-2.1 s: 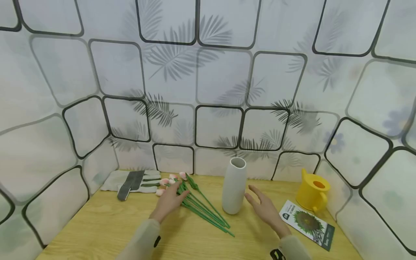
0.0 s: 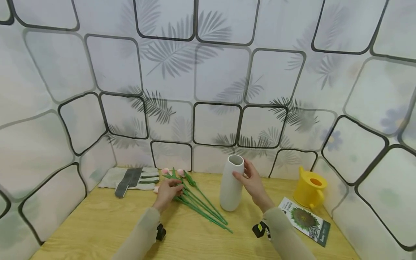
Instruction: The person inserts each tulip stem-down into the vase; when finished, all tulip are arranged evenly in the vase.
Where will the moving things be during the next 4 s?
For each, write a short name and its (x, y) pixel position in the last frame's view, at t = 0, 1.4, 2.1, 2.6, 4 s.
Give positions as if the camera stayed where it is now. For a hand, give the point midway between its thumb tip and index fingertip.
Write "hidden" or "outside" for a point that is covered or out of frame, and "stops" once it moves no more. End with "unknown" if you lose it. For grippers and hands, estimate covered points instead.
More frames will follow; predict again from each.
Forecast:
pale pink tulip with green stem: (189, 193) (187, 159) (183, 145) (188, 138) (230, 138)
left hand: (183, 183) (185, 152) (182, 140) (191, 134) (232, 143)

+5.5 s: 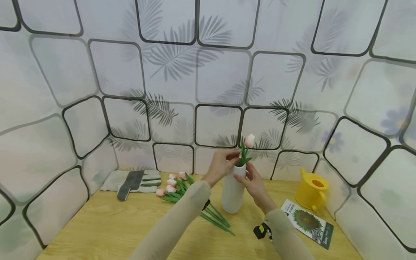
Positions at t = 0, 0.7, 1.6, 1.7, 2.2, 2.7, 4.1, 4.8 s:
pink tulip with green stem: (178, 201) (178, 201) (178, 201) (178, 201) (178, 201) (191, 202) (192, 183) (192, 169)
left hand: (240, 155) (224, 160) (197, 176) (194, 177) (186, 186) (185, 199) (181, 181) (181, 167)

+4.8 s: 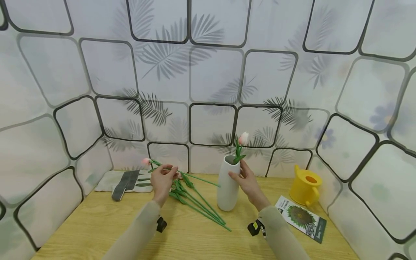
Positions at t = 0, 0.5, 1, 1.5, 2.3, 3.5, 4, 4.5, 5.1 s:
pink tulip with green stem: (179, 173) (178, 167) (178, 159) (180, 152) (183, 138) (202, 131) (214, 131) (226, 135) (232, 140)
left hand: (176, 166) (178, 160) (180, 155) (183, 148) (183, 133) (207, 130) (218, 137) (229, 146) (231, 150)

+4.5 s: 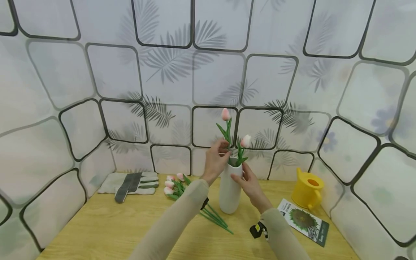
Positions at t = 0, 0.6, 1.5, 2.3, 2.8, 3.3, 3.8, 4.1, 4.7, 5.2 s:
pink tulip with green stem: (228, 136) (234, 141) (236, 148) stops
white-pink tulip with green stem: (201, 211) (201, 211) (201, 211) (201, 211) (201, 211) (201, 211) (201, 211) (196, 204) (195, 207) (188, 194)
left hand: (230, 148) (232, 152) (231, 154) (217, 159) (204, 165) (188, 178) (185, 194) (186, 198) (186, 200) (183, 191)

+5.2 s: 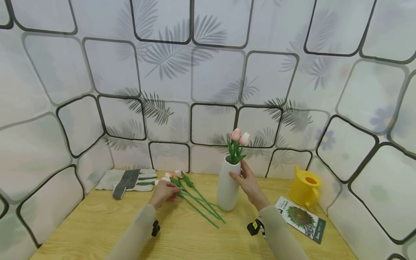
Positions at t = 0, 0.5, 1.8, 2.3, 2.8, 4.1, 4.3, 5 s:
white-pink tulip with green stem: (185, 194) (184, 183) (180, 155) (184, 144) (189, 134) (214, 132) (216, 134) (235, 144)
left hand: (181, 189) (178, 176) (175, 143) (178, 133) (184, 125) (214, 130) (218, 133) (233, 152)

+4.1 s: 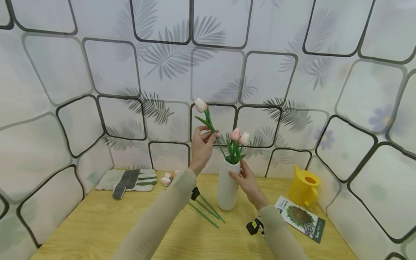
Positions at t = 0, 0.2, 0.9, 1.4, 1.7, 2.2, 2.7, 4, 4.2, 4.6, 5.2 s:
white-pink tulip with green stem: (214, 132) (216, 134) (234, 144) (240, 151) stops
left hand: (214, 130) (218, 133) (232, 152) (237, 161) (237, 159) (237, 161) (237, 161) (227, 156) (220, 160) (205, 168) (186, 183)

